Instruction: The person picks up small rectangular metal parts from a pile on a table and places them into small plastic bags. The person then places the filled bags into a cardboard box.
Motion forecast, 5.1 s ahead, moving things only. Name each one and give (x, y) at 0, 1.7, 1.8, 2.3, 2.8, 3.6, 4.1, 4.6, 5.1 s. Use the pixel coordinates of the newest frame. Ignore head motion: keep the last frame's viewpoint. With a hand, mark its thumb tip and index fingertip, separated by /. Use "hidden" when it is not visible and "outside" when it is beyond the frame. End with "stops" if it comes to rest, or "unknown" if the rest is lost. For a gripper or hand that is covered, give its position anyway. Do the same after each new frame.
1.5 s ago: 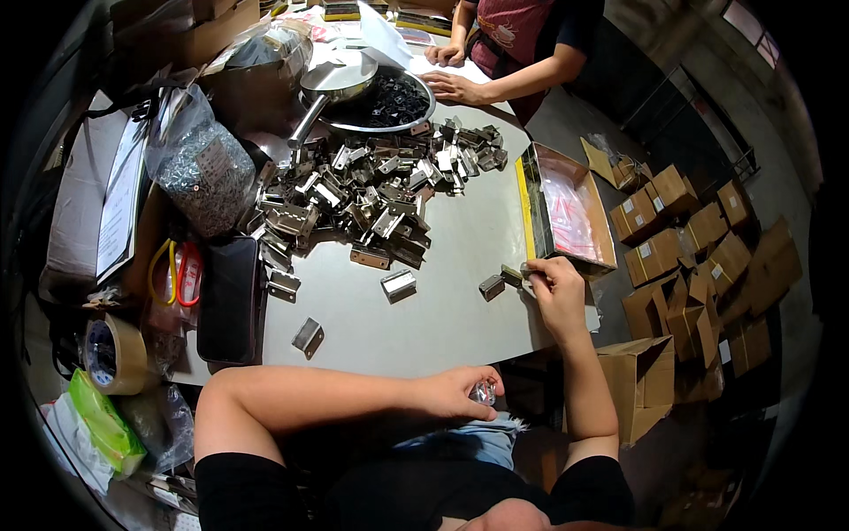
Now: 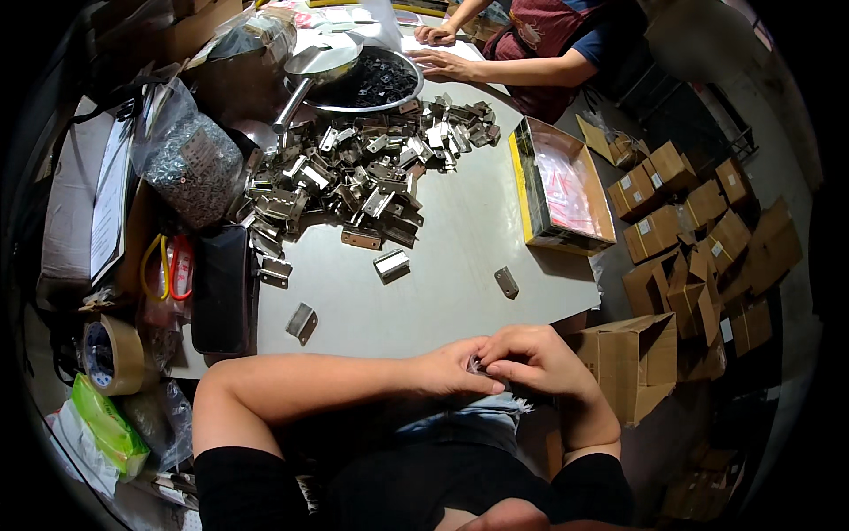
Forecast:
small clear plastic bag: (476, 366) (486, 365) (486, 361) (477, 364) (478, 346) (475, 309) (479, 320) (551, 331) hidden
small metal hinge: (505, 281) (509, 293) (511, 299) (480, 362) hidden hidden hidden hidden hidden
left hand: (504, 387)/(506, 363) (501, 401)/(505, 375) (504, 388)/(505, 362) (505, 386)/(514, 356) (498, 361)/(512, 332) (481, 315)/(473, 290) (475, 303)/(473, 301) (463, 307)/(459, 303) (478, 408)/(491, 396)
right hand: (498, 360)/(494, 352) (506, 293)/(505, 286) (510, 300)/(508, 294) (496, 366)/(487, 351) (501, 363)/(494, 346) (493, 317)/(501, 305) (481, 310)/(487, 302) (572, 332)/(582, 338) (524, 305)/(524, 286)

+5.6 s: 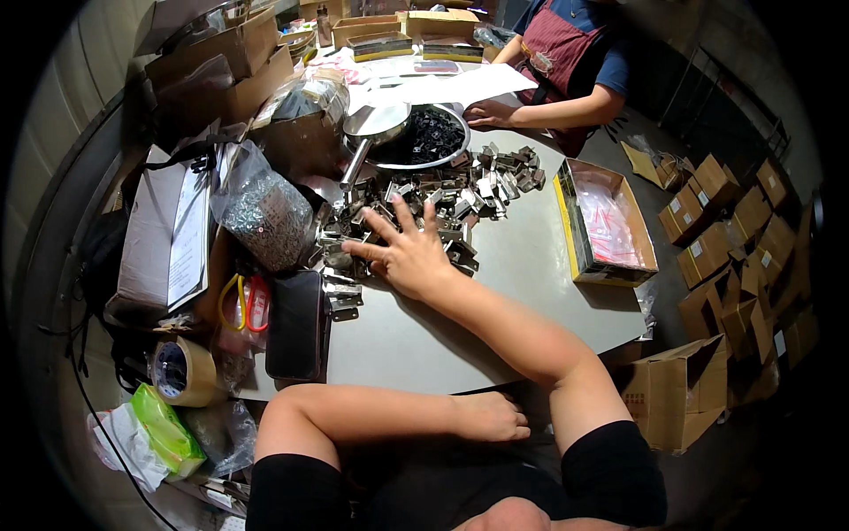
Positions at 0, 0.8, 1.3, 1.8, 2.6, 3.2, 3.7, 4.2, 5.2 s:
small clear plastic bag: hidden hidden hidden (575, 289) (519, 370) (526, 385) (524, 409) (526, 409) (527, 398)
pile of metal hinges: (411, 223) (429, 230) stops
left hand: (508, 440)/(514, 432) (516, 418)/(533, 405) (520, 411)/(534, 397) (532, 377)/(532, 326) (514, 361)/(521, 357) (526, 398)/(534, 367) (537, 426)/(539, 403) (538, 427)/(538, 405) (542, 422)/(543, 406)
right hand: (370, 266)/(353, 237) (493, 316)/(502, 273) (603, 228)/(602, 226) (586, 286)/(589, 283) (531, 386)/(537, 383) (531, 415)/(536, 391) (548, 292)/(531, 265) (558, 302)/(551, 289) (532, 301)/(537, 296)

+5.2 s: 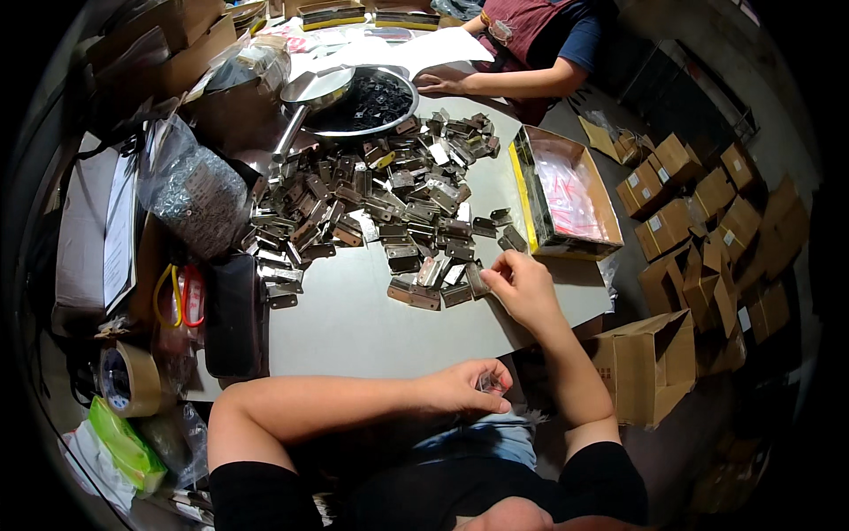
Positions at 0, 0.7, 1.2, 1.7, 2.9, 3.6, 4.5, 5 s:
small clear plastic bag: (490, 384) (490, 388) (492, 390) (494, 387) (505, 399) (506, 396) (498, 377) (502, 384)
small metal hinge: (476, 279) (479, 283) (473, 290) (478, 297) hidden hidden hidden hidden
small metal hinge: hidden hidden hidden hidden (436, 274) (455, 291) (501, 370) hidden
left hand: (508, 409)/(508, 391) (508, 414)/(509, 393) (508, 415)/(508, 396) (512, 412)/(511, 393) (516, 429)/(521, 406) (518, 426)/(522, 402) (517, 402)/(522, 369) (519, 408)/(524, 376)
right hand: (489, 277)/(494, 272) (487, 278)/(494, 274) (483, 284)/(485, 286) (493, 303)/(493, 294) (461, 272)/(461, 257) (478, 288)/(475, 280) (517, 384)/(510, 372) (492, 304)/(494, 293)

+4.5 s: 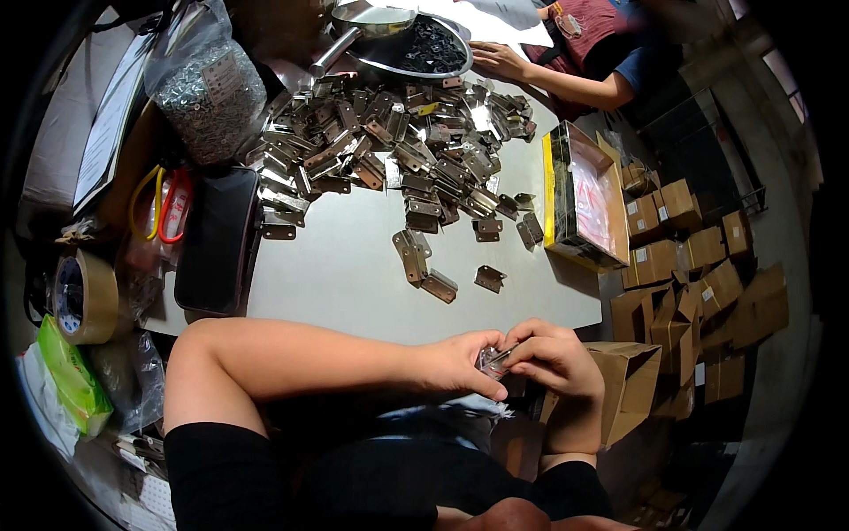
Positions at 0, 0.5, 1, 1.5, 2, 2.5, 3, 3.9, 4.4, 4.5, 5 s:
small clear plastic bag: (491, 364) (493, 372) (490, 381) (489, 380) (491, 379) (491, 372) (490, 371) (480, 372) (484, 359) (487, 357) (484, 310)
small metal hinge: (490, 279) (495, 277) (506, 248) (528, 229) (498, 261) (507, 257) (495, 255) (489, 369) hidden hidden hidden
small metal hinge: (487, 230) (487, 230) (487, 230) (487, 230) (487, 230) (487, 230) (478, 240) (491, 370) hidden hidden hidden
left hand: (507, 394)/(515, 360) (507, 400)/(514, 368) (500, 411)/(508, 382) (501, 410)/(507, 381) (501, 409)/(508, 380) (504, 403)/(509, 375) (503, 401)/(509, 374) (499, 402)/(502, 361) (504, 344)/(508, 345) (502, 327)/(507, 331) (487, 329)/(489, 301)
right hand: (512, 375)/(509, 362) (501, 287)/(504, 276) (510, 248)/(513, 250) (539, 217)/(539, 212) (507, 257)/(498, 243) (513, 261)/(501, 232) (480, 239)/(489, 239) (498, 374)/(504, 358) (504, 373)/(506, 353) (497, 376)/(502, 355) (492, 332)/(498, 324)

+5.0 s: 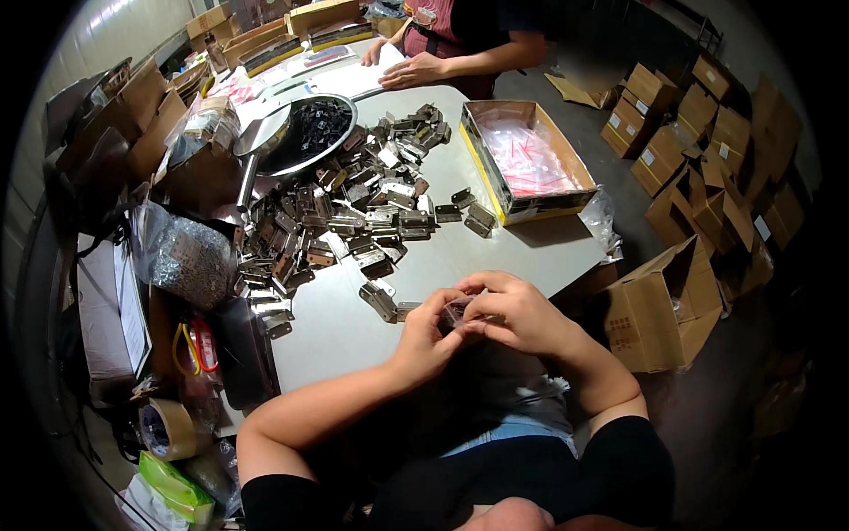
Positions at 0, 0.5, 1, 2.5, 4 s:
small clear plastic bag: (459, 315) (466, 317) (549, 312) hidden hidden
left hand: (475, 327)/(466, 303) (446, 307)/(447, 308) (448, 316)/(448, 315) (470, 328)/(480, 308) (502, 405)/(503, 368)
right hand: (470, 331)/(471, 321) (463, 314)/(468, 304) (580, 301)/(589, 303) (458, 239)/(454, 216) (504, 362)/(498, 346)

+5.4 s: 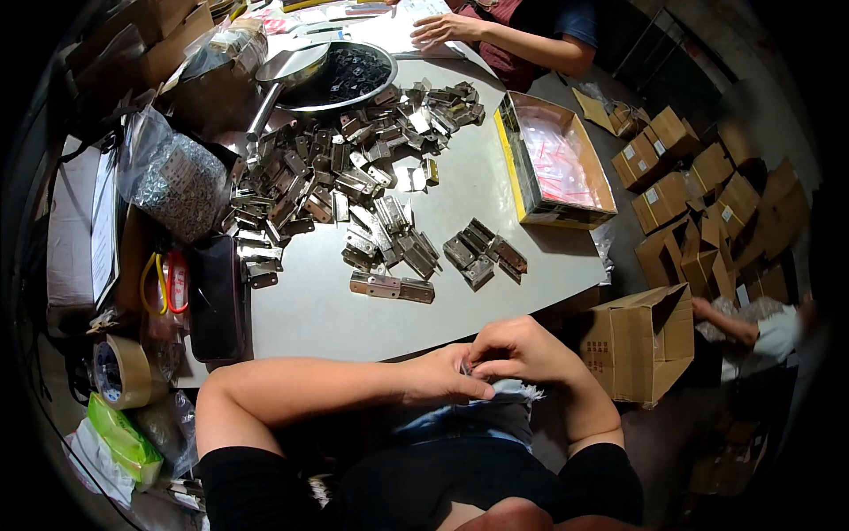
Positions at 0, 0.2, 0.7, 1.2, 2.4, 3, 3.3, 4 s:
small metal hinge: (478, 273) (480, 273) (488, 292) (497, 289) hidden hidden hidden hidden
small metal hinge: (508, 255) (508, 255) (508, 255) (508, 255) (508, 255) (519, 260) (522, 273) (482, 359)
left hand: (492, 395)/(495, 376) (493, 397)/(499, 374) (493, 397)/(499, 371) (493, 395)/(497, 370) (496, 393)/(499, 367) (497, 392)/(500, 366) (497, 388)/(501, 364) (496, 391)/(500, 358)
right hand: (484, 367)/(480, 354) (481, 291)/(492, 279) (505, 310)/(515, 287) (503, 301)/(510, 276) (518, 300)/(510, 272) (519, 267)/(518, 248) (535, 262)/(518, 254) (501, 360)/(495, 345)

